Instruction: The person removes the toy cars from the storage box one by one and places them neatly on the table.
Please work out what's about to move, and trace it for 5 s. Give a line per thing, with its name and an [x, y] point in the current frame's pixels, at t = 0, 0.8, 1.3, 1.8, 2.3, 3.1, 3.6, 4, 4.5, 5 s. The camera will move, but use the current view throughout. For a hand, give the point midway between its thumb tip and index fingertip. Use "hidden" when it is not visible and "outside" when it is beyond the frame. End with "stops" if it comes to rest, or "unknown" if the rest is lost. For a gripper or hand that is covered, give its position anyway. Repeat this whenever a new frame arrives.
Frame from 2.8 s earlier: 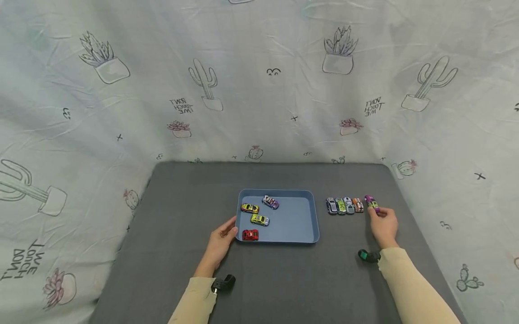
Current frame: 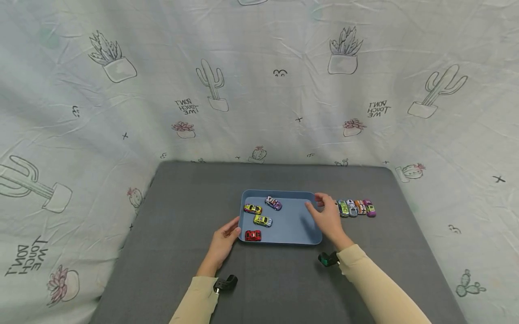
lime yellow and white toy car: [263, 221] [263, 221] [263, 221] [263, 221] [263, 220] [285, 209] [322, 208] [335, 216] [340, 223] [339, 224]
right hand: [308, 200] [283, 204] [267, 213] [263, 220] [261, 223] [284, 213] [319, 210] [335, 217] [341, 224] [340, 225]

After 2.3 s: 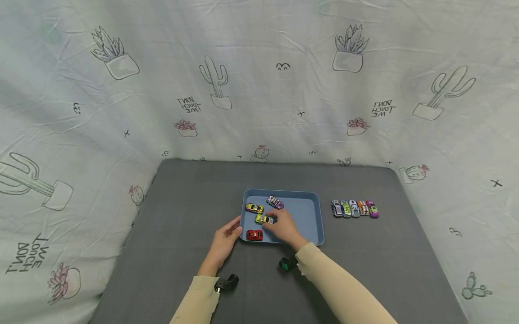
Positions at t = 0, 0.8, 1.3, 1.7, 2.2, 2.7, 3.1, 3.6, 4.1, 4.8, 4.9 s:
lime yellow and white toy car: [264, 220] [287, 208] [324, 208] [338, 216] [342, 223] [341, 224] stops
right hand: [262, 222] [286, 212] [321, 210] [337, 217] [343, 225] [342, 225] [342, 226] [342, 226] [341, 224] [300, 202] [294, 201]

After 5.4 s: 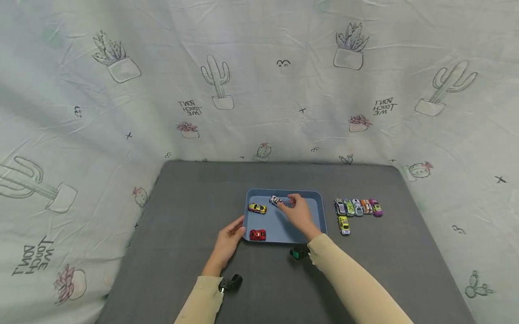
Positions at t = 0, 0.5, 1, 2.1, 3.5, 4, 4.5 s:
white and purple toy car: [277, 201] [279, 201] [278, 201] [305, 204] [358, 218] stops
right hand: [281, 201] [277, 204] [275, 205] [301, 206] [357, 219] stops

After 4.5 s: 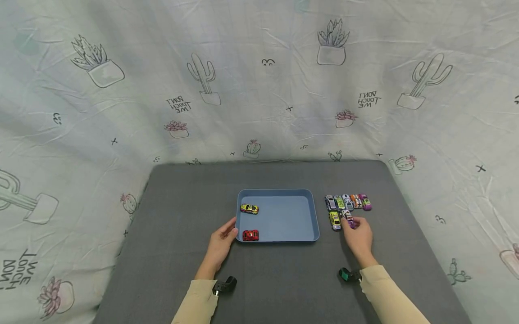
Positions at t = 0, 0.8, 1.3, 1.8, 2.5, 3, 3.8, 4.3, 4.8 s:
right hand: [348, 220] [349, 221] [347, 221] [345, 221] [333, 207] [296, 207] [254, 220] [249, 229] [246, 232]

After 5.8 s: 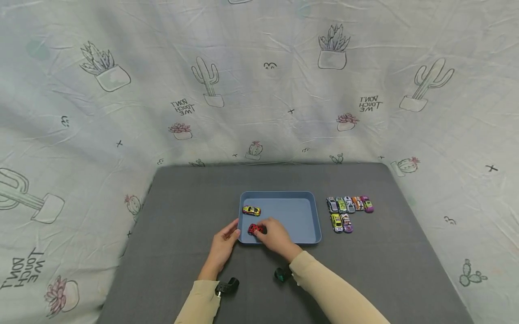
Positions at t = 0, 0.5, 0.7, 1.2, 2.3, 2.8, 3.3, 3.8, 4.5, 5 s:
red toy car: [257, 229] [275, 216] [287, 209] [311, 207] [355, 214] [359, 218] stops
right hand: [253, 232] [271, 218] [284, 211] [309, 209] [355, 214] [359, 218] [359, 217] [357, 209] [328, 199] [303, 200]

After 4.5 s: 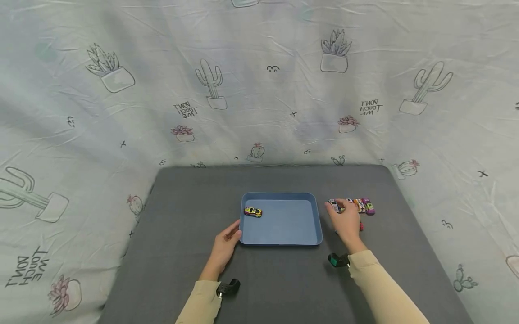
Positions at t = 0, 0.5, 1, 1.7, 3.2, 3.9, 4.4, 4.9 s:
yellow and black toy car: [253, 212] [253, 212] [253, 212] [253, 212] [258, 213] [286, 208] [313, 209] [330, 213]
right hand: [329, 203] [304, 204] [282, 208] [258, 211] [255, 215] [283, 210] [310, 211] [328, 214]

